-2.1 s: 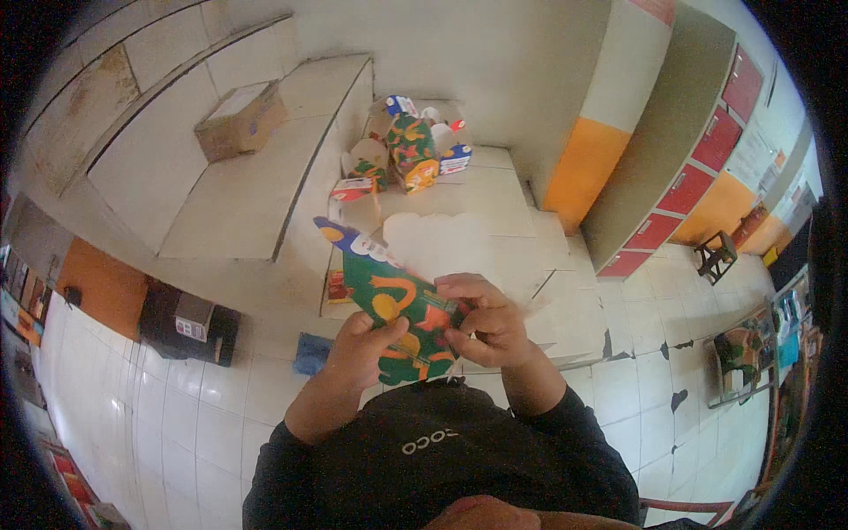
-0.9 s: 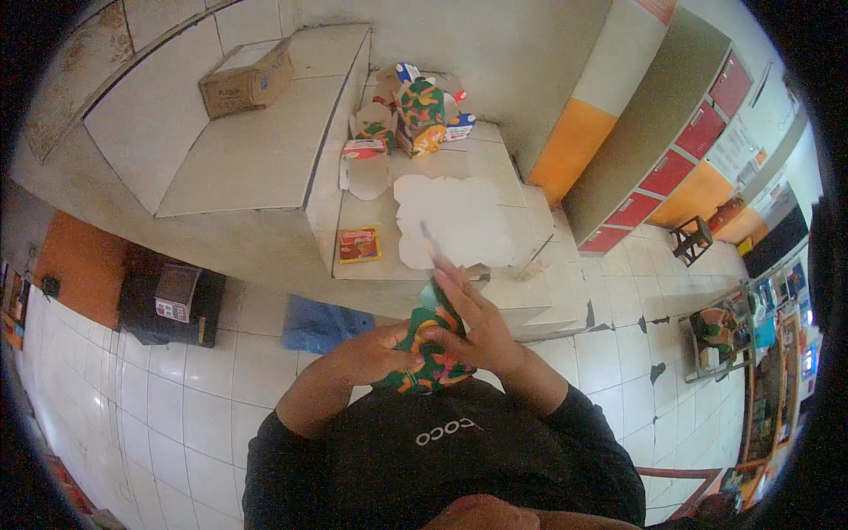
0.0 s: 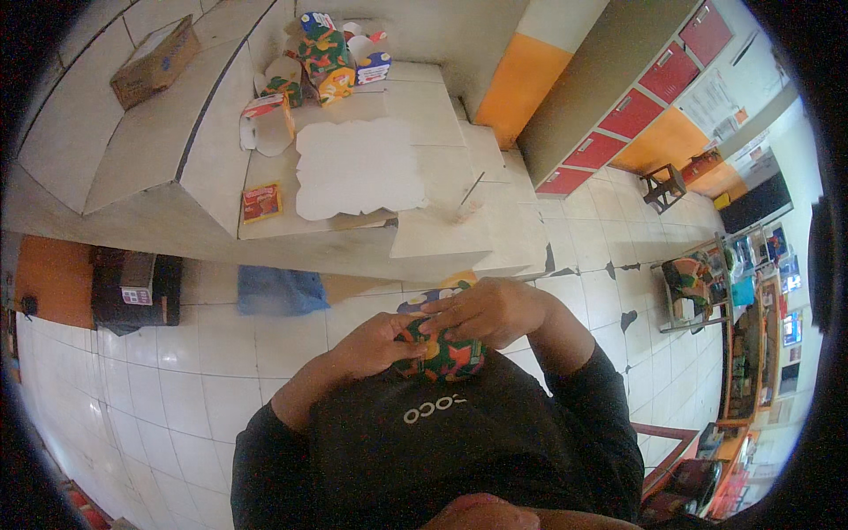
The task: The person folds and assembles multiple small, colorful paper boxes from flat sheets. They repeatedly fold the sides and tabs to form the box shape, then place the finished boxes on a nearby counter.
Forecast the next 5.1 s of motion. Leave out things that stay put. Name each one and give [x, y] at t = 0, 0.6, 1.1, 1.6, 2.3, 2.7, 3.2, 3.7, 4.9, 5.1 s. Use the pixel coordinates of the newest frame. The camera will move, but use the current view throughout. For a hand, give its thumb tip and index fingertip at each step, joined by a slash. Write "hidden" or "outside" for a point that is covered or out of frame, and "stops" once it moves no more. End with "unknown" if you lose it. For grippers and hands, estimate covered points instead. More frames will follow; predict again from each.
colorful partly folded paper box: [441, 337] [476, 344] [474, 341] [480, 320] [427, 310] [432, 314] [431, 313] [428, 315] [439, 330] [441, 331]
left hand: [426, 353]/[432, 341] [452, 366]/[459, 355] [460, 362]/[467, 342] [464, 349]/[477, 313] [436, 338]/[438, 292] [431, 302]/[441, 292] [434, 315]/[440, 302] [421, 338]/[433, 306] [431, 334]/[430, 326] [430, 338]/[432, 329]
right hand: [472, 346]/[455, 338] [505, 355]/[483, 343] [496, 334]/[481, 315] [490, 301]/[486, 233] [453, 324]/[443, 307] [483, 342]/[481, 333] [482, 334]/[494, 331] [469, 339]/[465, 276] [481, 334]/[457, 325] [487, 338]/[466, 328]

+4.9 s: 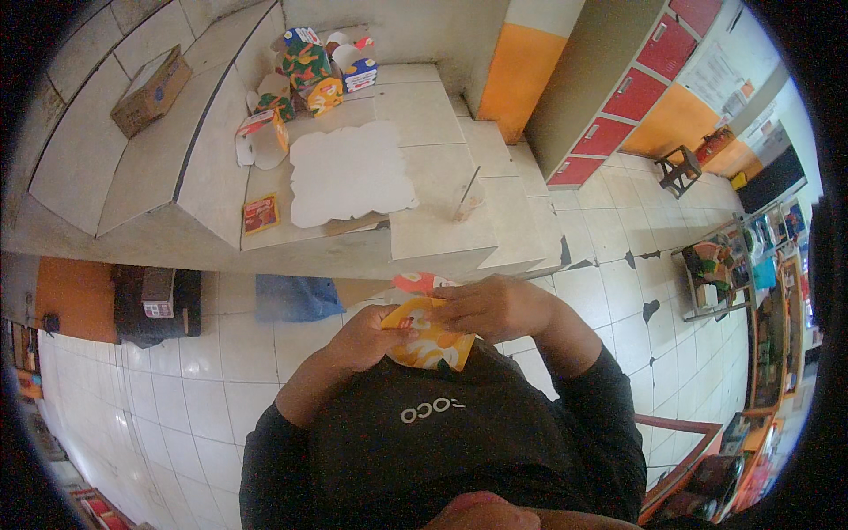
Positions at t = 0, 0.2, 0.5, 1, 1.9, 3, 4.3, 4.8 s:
colorful partly folded paper box: [427, 329] [428, 330] [420, 329] [412, 324] [269, 115] [317, 91] stops
colorful box sheet with white back: [350, 175] [350, 175] [350, 175] [350, 175] [350, 175] [360, 176] [396, 194] [416, 209]
left hand: [417, 333]/[419, 325] [417, 337]/[422, 329] [412, 333]/[420, 318] [420, 328]/[425, 310] [291, 151]/[294, 142] [355, 222]/[357, 205] [344, 175]/[356, 171] [361, 180]/[370, 185]
right hand: [464, 332]/[438, 324] [471, 336]/[448, 326] [453, 339]/[432, 328] [444, 312]/[432, 286] [472, 269]/[473, 246] [400, 239]/[400, 226] [415, 197]/[429, 124] [433, 208]/[437, 178]

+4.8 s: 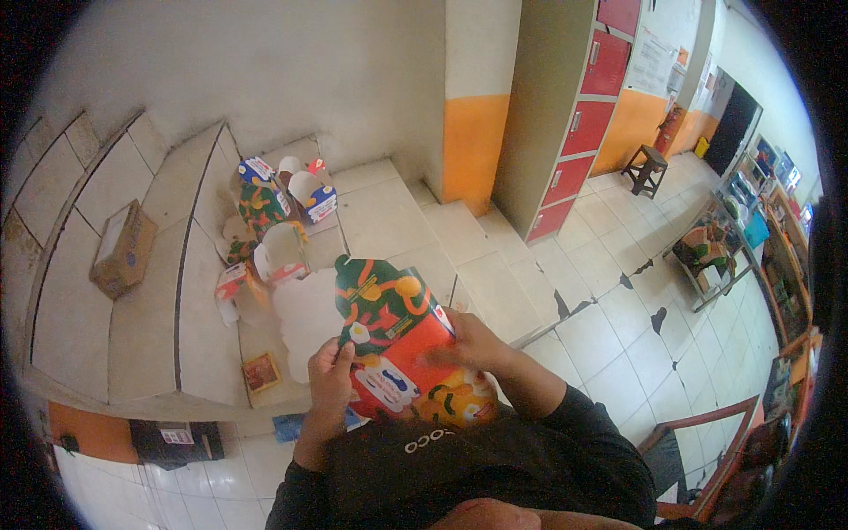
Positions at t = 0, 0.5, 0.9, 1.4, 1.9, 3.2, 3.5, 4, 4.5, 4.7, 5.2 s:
colorful box sheet with white back: [408, 351] [395, 360] [386, 376] [394, 367] [395, 363] [396, 345] [403, 336] [416, 316] [383, 341] [389, 285] [381, 308]
left hand: [349, 344]/[358, 343] [360, 335]/[347, 327] [385, 328]/[362, 339] [391, 316]/[369, 317] [380, 300]/[366, 295] outside [282, 475]/[301, 436] [385, 370]/[381, 345] [326, 342]/[303, 314] [381, 341]/[308, 295] [408, 359]/[352, 302]
right hand: [424, 360]/[421, 323] [405, 363]/[413, 358] [396, 385]/[408, 372] [411, 380]/[439, 368] [424, 378]/[446, 372] [450, 364]/[449, 362] [459, 355]/[464, 354] [448, 321]/[468, 300] [459, 351]/[448, 322] [443, 335]/[438, 310] [414, 363]/[401, 343]

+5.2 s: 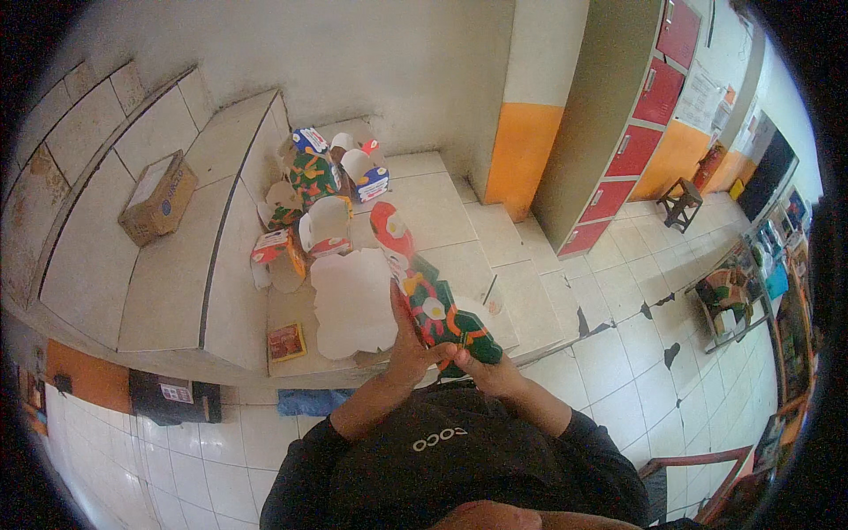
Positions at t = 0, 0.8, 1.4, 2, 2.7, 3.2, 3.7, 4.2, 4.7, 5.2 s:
colorful box sheet with white back: [424, 294] [411, 302] [417, 309] [423, 311] [422, 304] [423, 313] [394, 294] [397, 284] [447, 261] [449, 316]
left hand: [451, 346]/[397, 283] [343, 327]/[344, 320] [391, 322]/[373, 294] [437, 344]/[399, 293] [408, 294]/[413, 298] [390, 287]/[404, 299] [352, 280]/[365, 283] [356, 273]/[367, 275] [390, 295]/[378, 270] [377, 321]/[376, 304]
right hand: [455, 351]/[442, 331] [466, 355]/[467, 335] [454, 353]/[450, 336] [440, 351]/[428, 336] [435, 345]/[436, 333] [443, 348]/[447, 344] [440, 360]/[457, 305] [454, 337]/[456, 313] [505, 306]/[505, 306] [515, 314]/[545, 240]

